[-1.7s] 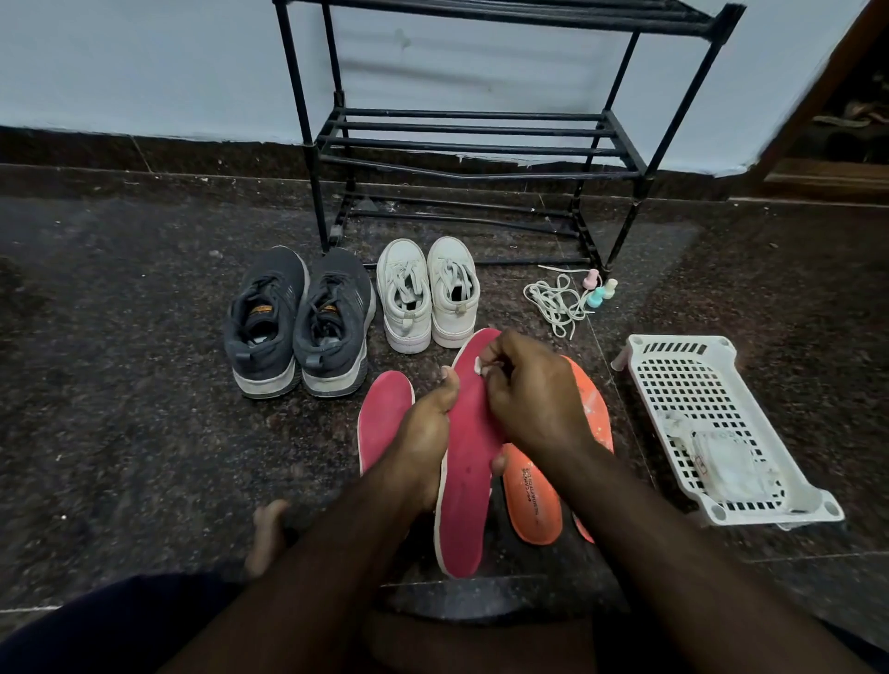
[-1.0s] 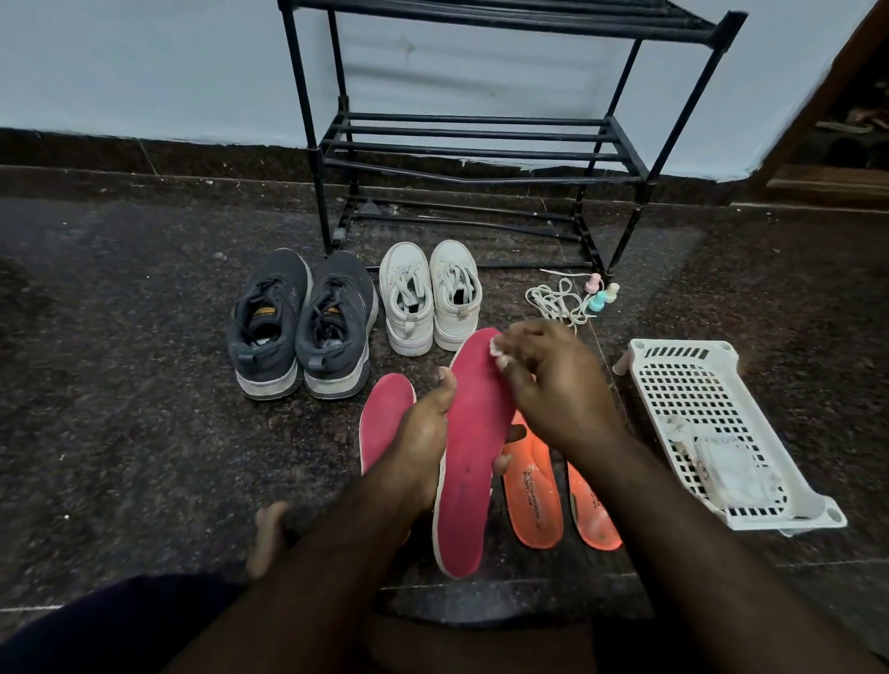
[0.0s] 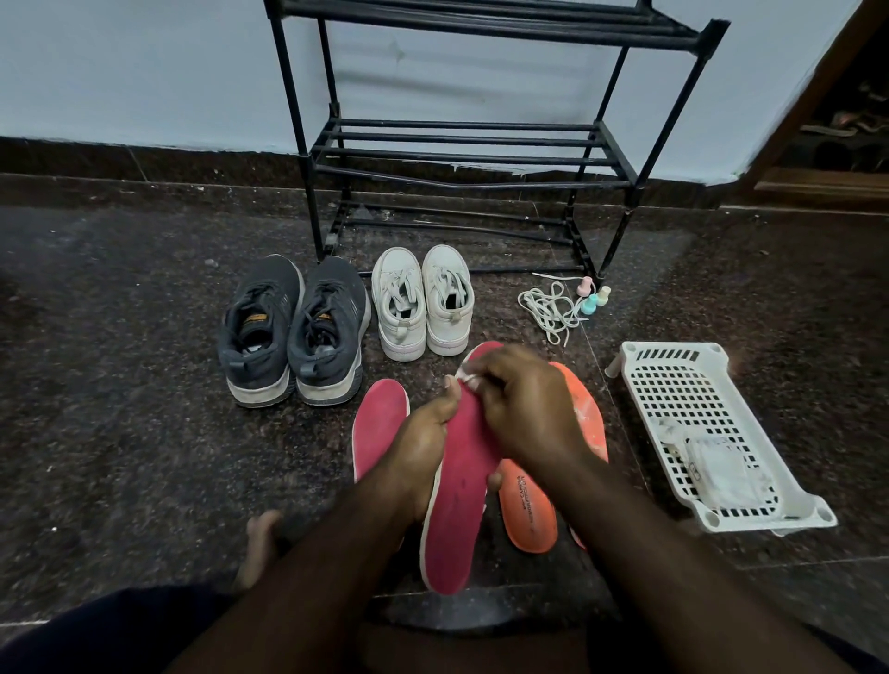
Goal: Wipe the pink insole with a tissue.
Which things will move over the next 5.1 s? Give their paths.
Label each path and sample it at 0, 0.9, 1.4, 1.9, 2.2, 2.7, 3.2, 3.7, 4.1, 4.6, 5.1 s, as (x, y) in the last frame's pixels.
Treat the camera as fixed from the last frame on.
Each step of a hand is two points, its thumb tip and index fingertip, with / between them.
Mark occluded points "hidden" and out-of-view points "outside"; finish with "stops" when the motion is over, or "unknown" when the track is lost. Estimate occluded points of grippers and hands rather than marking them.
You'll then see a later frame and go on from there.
pink insole: (463, 464) (461, 457) (465, 455) (464, 455) (468, 454) (458, 432) (452, 411) (458, 412) (455, 409) (448, 393) (469, 421)
crumpled white tissue: (467, 377) (474, 379) (466, 378) (464, 390) (474, 386) (452, 390) (442, 391) (456, 378) (456, 382) (506, 344) (475, 351)
left hand: (458, 379)/(497, 393) (438, 370)/(497, 387) (439, 379)/(497, 389) (437, 376)/(492, 382) (435, 377)/(491, 383) (437, 371)/(487, 380) (429, 367)/(476, 383) (432, 375)/(484, 385) (427, 372)/(477, 382) (417, 352)/(470, 361) (450, 365)/(499, 379)
right hand: (477, 384)/(464, 371) (495, 381)/(473, 369) (483, 384)/(467, 375) (482, 394)/(457, 385) (487, 393)/(467, 388) (471, 400)/(443, 388) (455, 406)/(438, 401) (474, 396)/(456, 394) (476, 393)/(459, 386) (518, 348)/(499, 327) (491, 352)/(474, 345)

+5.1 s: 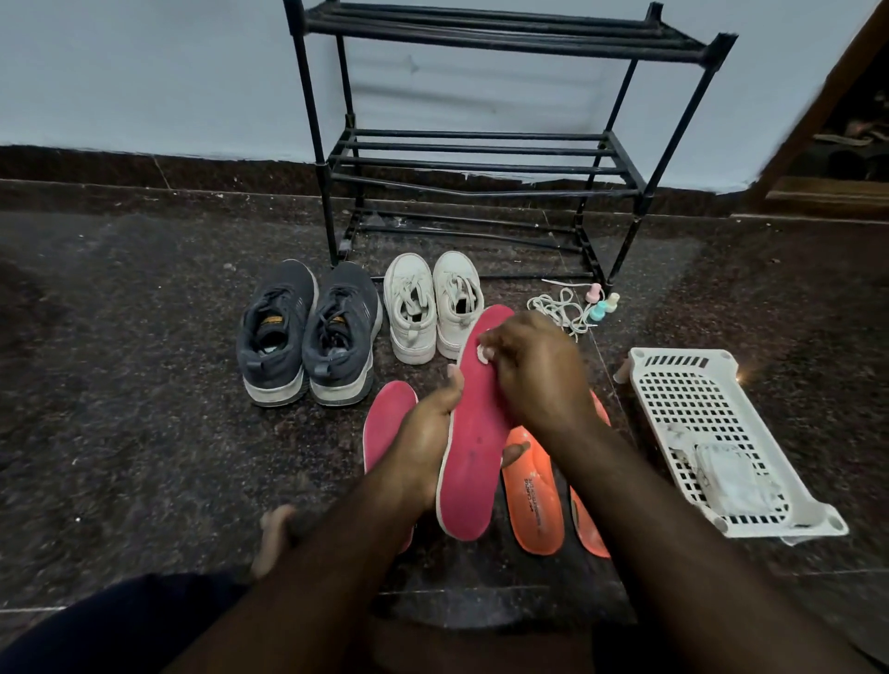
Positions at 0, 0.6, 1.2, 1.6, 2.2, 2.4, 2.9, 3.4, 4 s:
crumpled white tissue: (485, 353) (472, 386) (486, 366) (481, 367) (465, 397) (487, 370) (471, 392) (458, 412) (491, 371)
left hand: (460, 367)/(508, 381) (450, 368)/(499, 382) (463, 373)/(513, 390) (472, 367)/(492, 393) (458, 375)/(501, 401) (461, 370)/(509, 399) (456, 373)/(505, 397) (450, 370)/(512, 384) (455, 367)/(504, 381)
right hand: (500, 354)/(483, 347) (492, 389)/(466, 381) (493, 368)/(486, 362) (491, 370)/(487, 366) (466, 395)/(460, 388) (495, 370)/(491, 363) (475, 389)/(473, 384) (464, 410)/(458, 390) (493, 379)/(483, 364)

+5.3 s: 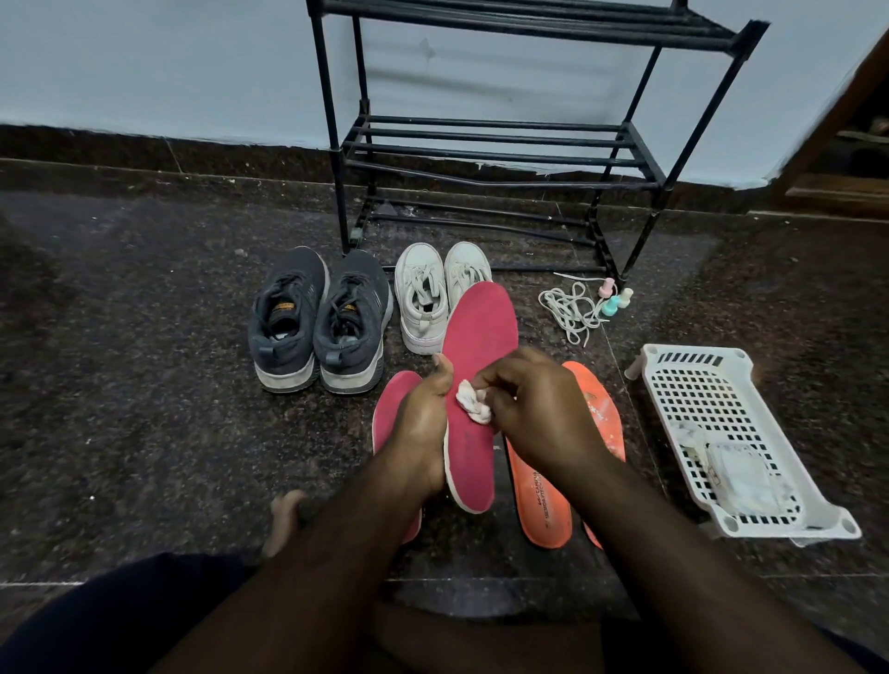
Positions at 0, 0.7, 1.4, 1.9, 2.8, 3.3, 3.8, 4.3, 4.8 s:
pink insole: (474, 389) (468, 389) (472, 394) (461, 383) (462, 373) (459, 371) (456, 373) (457, 365) (451, 367)
crumpled white tissue: (472, 402) (452, 420) (453, 416) (449, 434) (489, 372) (463, 401) (458, 429) (453, 397) (446, 414)
left hand: (445, 359)/(506, 376) (440, 353)/(490, 382) (442, 359)/(495, 389) (427, 348)/(483, 375) (449, 346)/(499, 360) (447, 359)/(497, 367) (446, 354)/(493, 366) (448, 351)/(497, 366) (436, 349)/(489, 362)
right hand: (485, 396)/(473, 389) (468, 424)/(443, 421) (465, 412)/(449, 408) (457, 432)/(443, 427) (496, 372)/(486, 360) (475, 410)/(460, 408) (474, 437)/(453, 433) (470, 417)/(459, 414) (456, 417)/(461, 425)

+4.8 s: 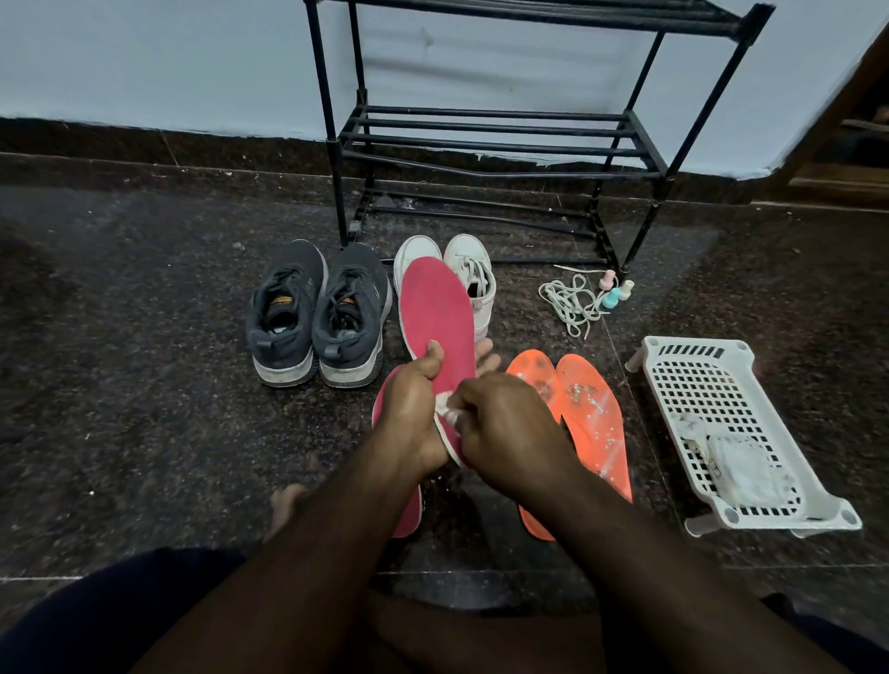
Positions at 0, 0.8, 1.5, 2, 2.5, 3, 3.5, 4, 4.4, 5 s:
pink insole: (450, 360) (442, 364) (467, 367) (465, 368) (463, 328) (459, 324) (448, 320) (458, 324) (458, 325) (447, 324)
crumpled white tissue: (446, 407) (445, 391) (471, 376) (467, 399) (469, 381) (453, 421) (452, 415) (456, 394) (455, 393) (460, 405)
left hand: (435, 342)/(489, 355) (433, 351)/(480, 368) (460, 354)/(499, 363) (454, 347)/(497, 366) (454, 336)/(491, 346) (436, 342)/(493, 362) (429, 340)/(488, 348) (437, 348)/(491, 355) (439, 347)/(489, 355) (425, 343)/(474, 344)
right hand: (456, 410)/(460, 419) (452, 394)/(451, 399) (486, 392)/(470, 388) (482, 414)/(466, 418) (494, 387)/(469, 377) (463, 416)/(445, 406) (465, 411)/(456, 410) (470, 396)/(458, 388) (472, 398)/(461, 390) (473, 408)/(458, 404)

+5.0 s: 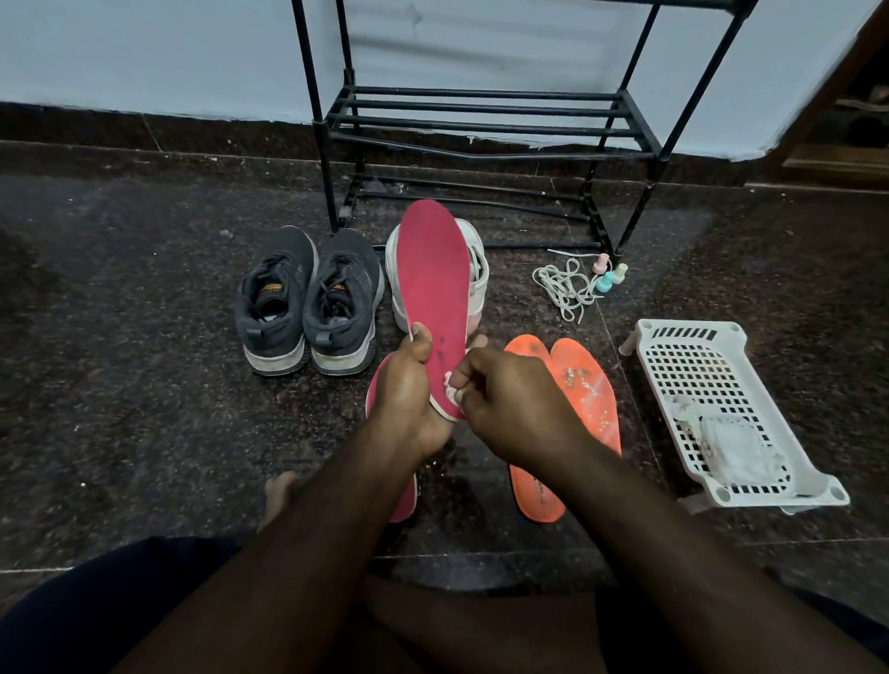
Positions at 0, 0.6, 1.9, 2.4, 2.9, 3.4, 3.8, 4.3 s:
pink insole: (439, 308) (436, 313) (477, 362) (460, 367) (457, 370) (463, 386) (476, 397) (480, 413)
crumpled white tissue: (453, 389) (478, 356) (512, 336) (468, 369) (465, 385) (503, 349) (491, 347) (492, 356)
left hand: (417, 328)/(467, 329) (424, 329)/(468, 326) (480, 360)/(496, 351) (439, 326)/(488, 349) (442, 335)/(471, 354) (453, 351)/(465, 337) (468, 347)/(487, 340) (480, 362)/(495, 350)
right hand: (467, 392)/(451, 389) (489, 363)/(473, 334) (527, 336)/(510, 329) (484, 385)/(462, 379) (477, 383)/(465, 380) (507, 339)/(498, 333) (515, 349)/(497, 339) (503, 361)/(492, 354)

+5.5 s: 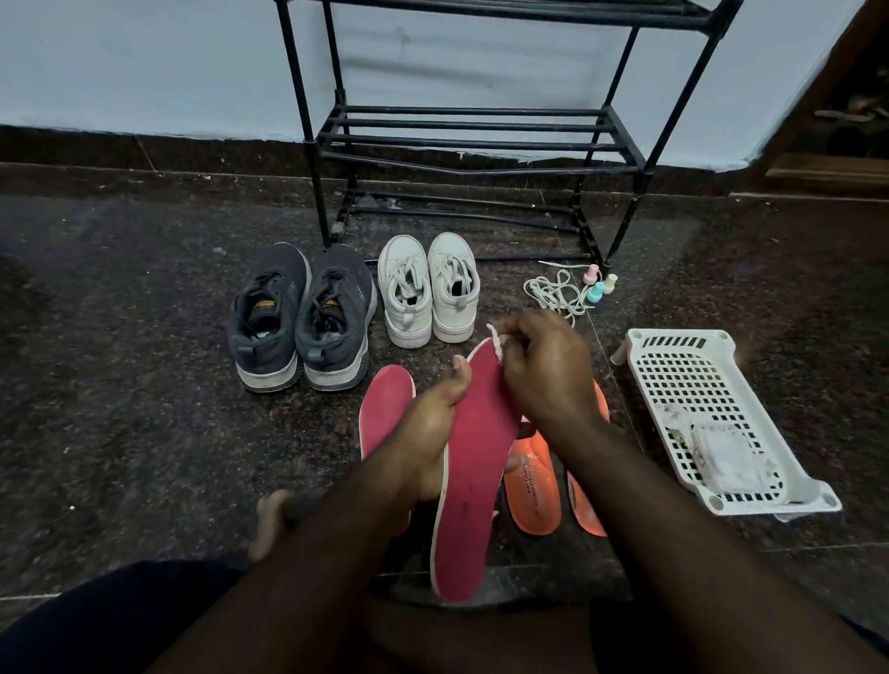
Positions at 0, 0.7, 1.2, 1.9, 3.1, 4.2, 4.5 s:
pink insole: (475, 461) (470, 459) (467, 459) (467, 460) (458, 457) (454, 441) (446, 431)
crumpled white tissue: (496, 342) (492, 351) (496, 352) (469, 364) (446, 421) (464, 384) (458, 408)
left hand: (461, 354)/(512, 381) (453, 351)/(509, 374) (451, 351)/(505, 379) (430, 344)/(502, 365) (413, 327)/(489, 372) (426, 341)/(481, 370) (414, 333)/(468, 363)
right hand: (517, 337)/(501, 330) (513, 351)/(500, 348) (513, 348)/(499, 344) (483, 361)/(472, 355) (455, 411)/(439, 411) (462, 381)/(467, 380) (453, 402)/(464, 407)

